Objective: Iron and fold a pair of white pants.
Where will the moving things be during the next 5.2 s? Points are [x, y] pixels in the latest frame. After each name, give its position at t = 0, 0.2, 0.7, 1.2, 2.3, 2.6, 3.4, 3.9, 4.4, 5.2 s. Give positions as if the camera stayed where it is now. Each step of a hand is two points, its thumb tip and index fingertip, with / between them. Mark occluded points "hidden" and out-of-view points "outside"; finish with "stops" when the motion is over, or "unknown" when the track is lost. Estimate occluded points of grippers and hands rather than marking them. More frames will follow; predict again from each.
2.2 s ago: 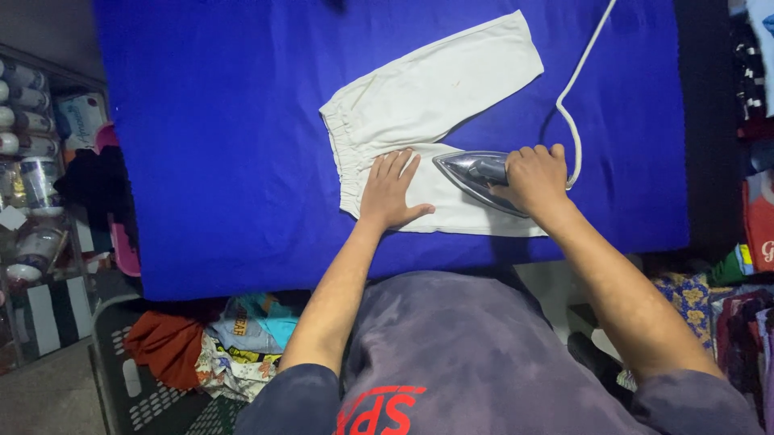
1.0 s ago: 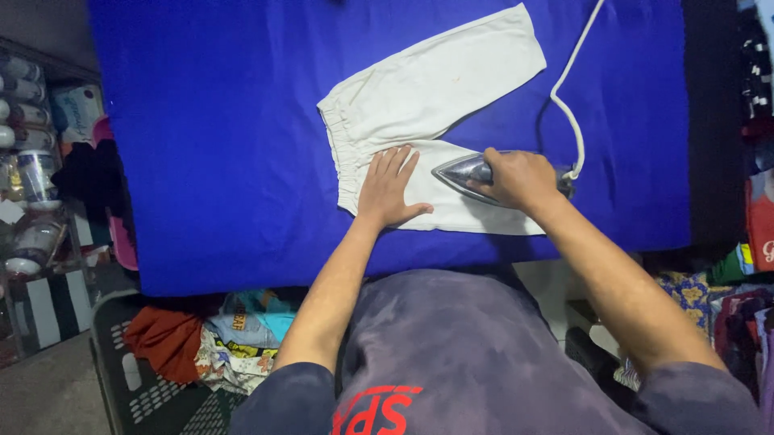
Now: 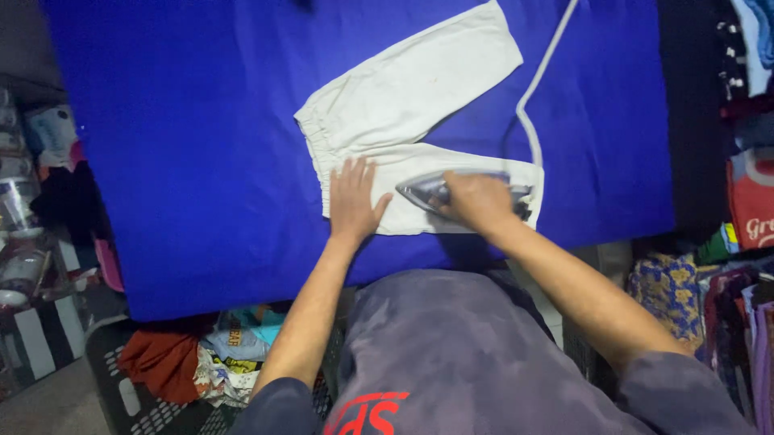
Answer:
steel clothes iron with white cord: [462, 197] [483, 198] [514, 199] [504, 207] [556, 196] [593, 175] [574, 140] [489, 168] [471, 174] [473, 166]
white pants: [405, 134] [405, 134] [405, 134] [405, 134] [405, 134] [405, 134] [390, 115] [397, 117] stops
left hand: [396, 196]/[383, 166] [391, 199]/[373, 163] [389, 198]/[369, 163] [390, 198]/[371, 162] [391, 197]/[372, 161] [398, 196]/[382, 159] [512, 204]/[510, 192] [388, 205]/[378, 185] [379, 214]/[354, 188] [379, 216]/[356, 191]
right hand: [438, 205]/[457, 181] [455, 208]/[473, 186] [485, 197]/[509, 184] [479, 218]/[503, 201] [523, 203]/[550, 192] [566, 174]/[597, 161] [552, 134]/[584, 125] [465, 170]/[489, 156] [440, 178]/[464, 161] [441, 169]/[463, 153]

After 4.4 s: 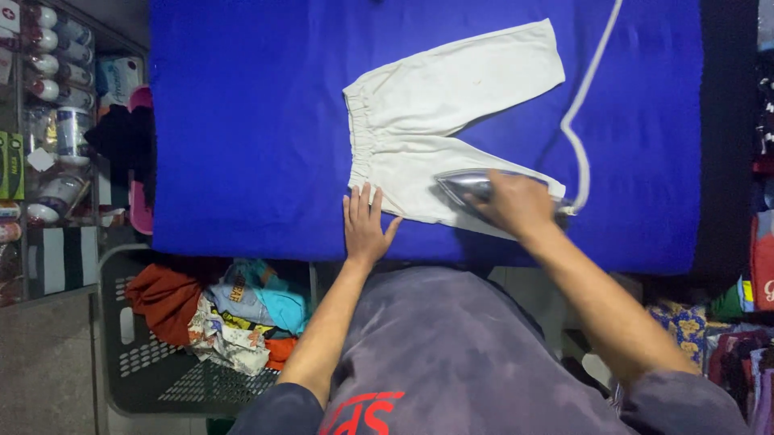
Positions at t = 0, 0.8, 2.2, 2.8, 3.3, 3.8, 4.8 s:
steel clothes iron with white cord: [498, 197] [498, 188] [503, 193] [503, 192] [512, 191] [513, 184] [488, 73]
left hand: [400, 219]/[380, 189] [400, 221]/[382, 193] [395, 219]/[376, 193] [394, 217]/[375, 192] [403, 190]/[392, 171] [416, 160]/[406, 140] [431, 135]/[408, 103]
right hand: [468, 195]/[494, 183] [470, 187]/[494, 175] [495, 202]/[514, 183] [506, 206]/[508, 179] [504, 207]/[521, 182] [506, 203]/[524, 182] [464, 84]/[487, 72]

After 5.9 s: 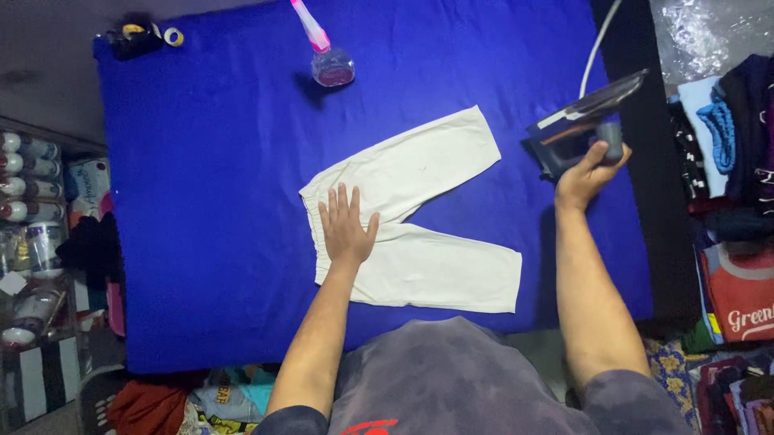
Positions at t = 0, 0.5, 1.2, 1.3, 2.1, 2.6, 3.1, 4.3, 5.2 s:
steel clothes iron with white cord: [585, 127] [573, 148] [571, 131] stops
white pants: [399, 216] [399, 216] [405, 212] [402, 212] [427, 230] [410, 191] [409, 189] [400, 167] [417, 187]
left hand: [377, 214]/[354, 186] [375, 213]/[353, 186] [346, 205]/[316, 195] [347, 204]/[321, 194] [366, 250]/[369, 242] [323, 250]/[322, 235] [338, 225]/[327, 217] [349, 213]/[324, 201] [349, 164]/[344, 163]
right hand: [602, 141]/[605, 142] [585, 172]/[597, 166] [437, 227]/[443, 228] [433, 227]/[439, 228] [413, 220]/[414, 193] [431, 208]/[436, 182] [488, 243]/[502, 224] [485, 177]/[491, 165] [494, 164]/[489, 154]

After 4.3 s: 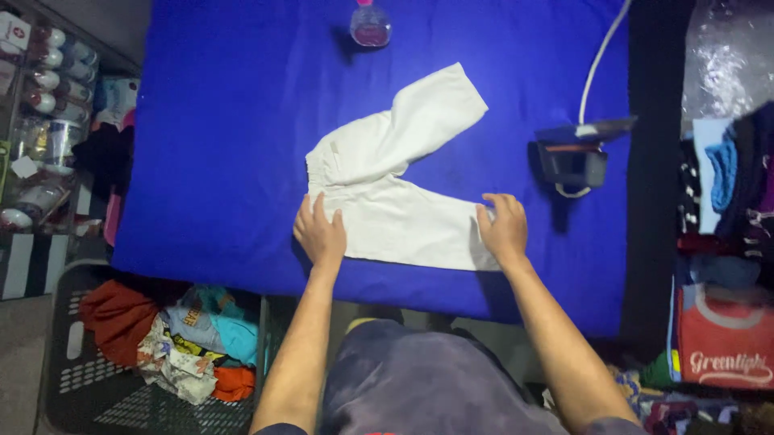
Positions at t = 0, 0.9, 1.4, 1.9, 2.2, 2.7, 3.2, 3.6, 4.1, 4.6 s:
steel clothes iron with white cord: [577, 152] [577, 152] [577, 152] [577, 152] [577, 152] [577, 152] [583, 194] [533, 144] [400, 156] [403, 151]
white pants: [397, 178] [410, 202] [403, 201] [398, 196] [390, 197] [396, 205] [393, 217] stops
left hand: [337, 212]/[314, 195] [347, 164]/[342, 161] [341, 168]/[339, 157] [385, 213]/[359, 171] [381, 220]/[355, 171] [393, 222]/[390, 206] [389, 233]/[387, 221] [364, 217]/[363, 206] [357, 217]/[321, 174] [358, 218]/[317, 172]
right hand: [480, 206]/[488, 195] [491, 196]/[488, 184] [459, 154]/[475, 127] [445, 170]/[472, 142] [418, 232]/[424, 209] [424, 240]/[430, 217] [596, 199]/[639, 210] [569, 138]/[587, 143] [385, 173]/[405, 151] [390, 157]/[416, 141]

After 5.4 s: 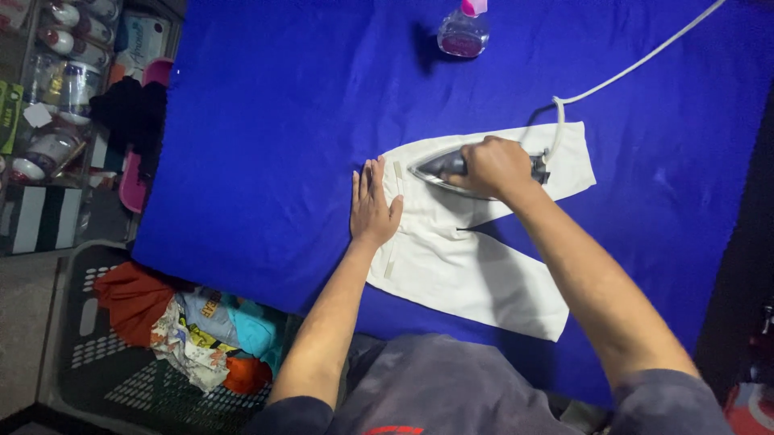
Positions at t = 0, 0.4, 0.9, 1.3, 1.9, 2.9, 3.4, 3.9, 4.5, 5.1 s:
steel clothes iron with white cord: [476, 169] [451, 165] [545, 159] [469, 203] [469, 200] [498, 186] [476, 174] [549, 173] [491, 197] [564, 182]
left hand: [400, 198]/[376, 161] [394, 195]/[376, 160] [392, 197]/[374, 161] [387, 194]/[373, 160] [394, 203]/[375, 163] [398, 205]/[380, 164] [399, 204]/[384, 162] [398, 204]/[383, 161] [397, 203]/[381, 161] [425, 216]/[412, 174]
right hand: [446, 174]/[475, 161] [420, 175]/[450, 160] [510, 164]/[544, 151] [449, 219]/[464, 199] [444, 217]/[466, 201] [465, 184]/[496, 173] [446, 173]/[476, 163] [516, 171]/[550, 159] [462, 222]/[483, 202] [536, 172]/[571, 170]

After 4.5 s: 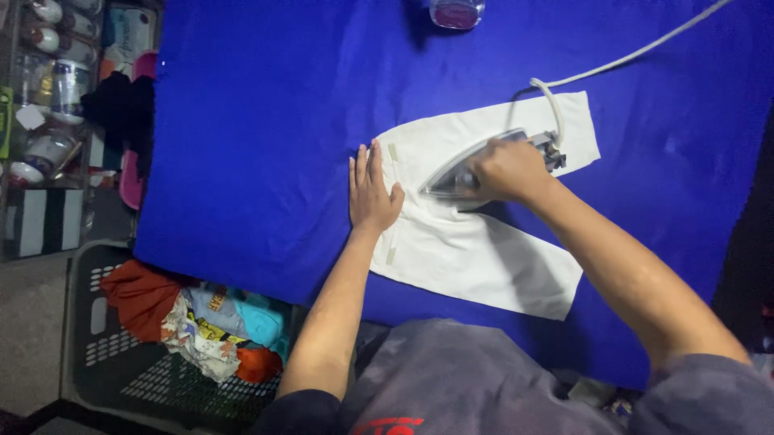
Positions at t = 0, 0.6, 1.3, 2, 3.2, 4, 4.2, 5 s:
steel clothes iron with white cord: [491, 169] [565, 146] [512, 244] [485, 229] [459, 227] [457, 225] [456, 236] [517, 271]
left hand: [395, 185]/[374, 143] [425, 195]/[407, 153] [430, 188]/[423, 181] [407, 202]/[417, 185] [378, 199]/[382, 172] [381, 201]/[380, 173] stops
right hand: [463, 199]/[483, 176] [537, 139]/[573, 133] [480, 235]/[507, 233] [452, 236]/[475, 227] [426, 237]/[452, 228] [424, 228]/[456, 223] [427, 254]/[455, 240] [484, 277]/[512, 271]

